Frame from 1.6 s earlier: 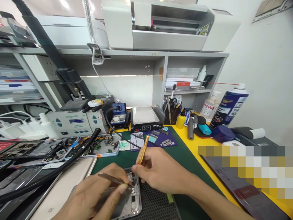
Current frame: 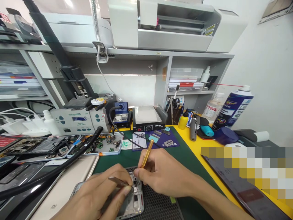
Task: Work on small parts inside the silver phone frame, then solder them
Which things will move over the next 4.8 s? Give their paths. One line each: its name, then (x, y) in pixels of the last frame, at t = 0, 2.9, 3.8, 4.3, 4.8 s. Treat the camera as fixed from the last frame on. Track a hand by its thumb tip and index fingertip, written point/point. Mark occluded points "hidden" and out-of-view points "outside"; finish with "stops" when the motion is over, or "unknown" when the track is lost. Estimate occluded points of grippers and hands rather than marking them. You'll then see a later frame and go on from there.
right hand: (134, 173)/(146, 174) (129, 179)/(136, 178) (131, 168)/(137, 175) stops

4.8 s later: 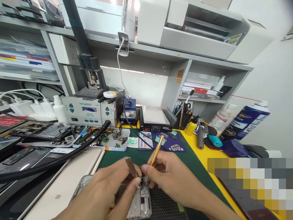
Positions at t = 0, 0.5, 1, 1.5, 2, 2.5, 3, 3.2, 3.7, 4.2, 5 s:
gold-handled precision knife: (155, 153) (157, 154) (158, 162) (159, 160) (159, 159) (160, 160) (159, 161) (158, 161) (157, 159) (161, 154) (158, 160)
left hand: (133, 175)/(141, 185) (134, 175)/(140, 185) (154, 178)/(147, 170) (135, 172)/(140, 185) (137, 171)/(141, 183) (137, 174)/(137, 180) (154, 176)/(147, 167) (144, 177)/(141, 176) (138, 176)/(143, 182) (138, 175)/(135, 183) (143, 177)/(141, 180)
right hand: (138, 168)/(145, 175) (141, 169)/(145, 174) (140, 179)/(151, 185) (139, 179)/(149, 183) (139, 177)/(150, 183) (140, 177)/(150, 183) (140, 180)/(148, 185) (140, 179)/(147, 185) (140, 177)/(146, 183) (141, 171)/(149, 176) (140, 180)/(150, 184)

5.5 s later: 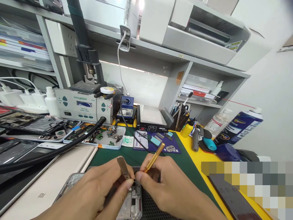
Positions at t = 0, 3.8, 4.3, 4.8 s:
gold-handled precision knife: (153, 159) (149, 160) (155, 156) (154, 169)
right hand: (136, 175)/(143, 184) (132, 180)/(155, 186) (137, 174)/(150, 183) (135, 189)/(146, 198)

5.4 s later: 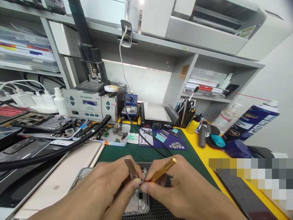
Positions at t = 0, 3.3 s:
gold-handled precision knife: (161, 172) (164, 162)
right hand: (143, 188)/(156, 197) (144, 182)/(157, 186)

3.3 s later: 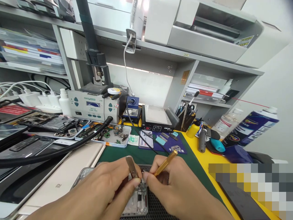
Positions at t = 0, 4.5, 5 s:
gold-handled precision knife: (164, 165) (159, 158) (157, 160)
right hand: (143, 184)/(156, 188) (145, 175)/(149, 181) (143, 176)/(146, 182)

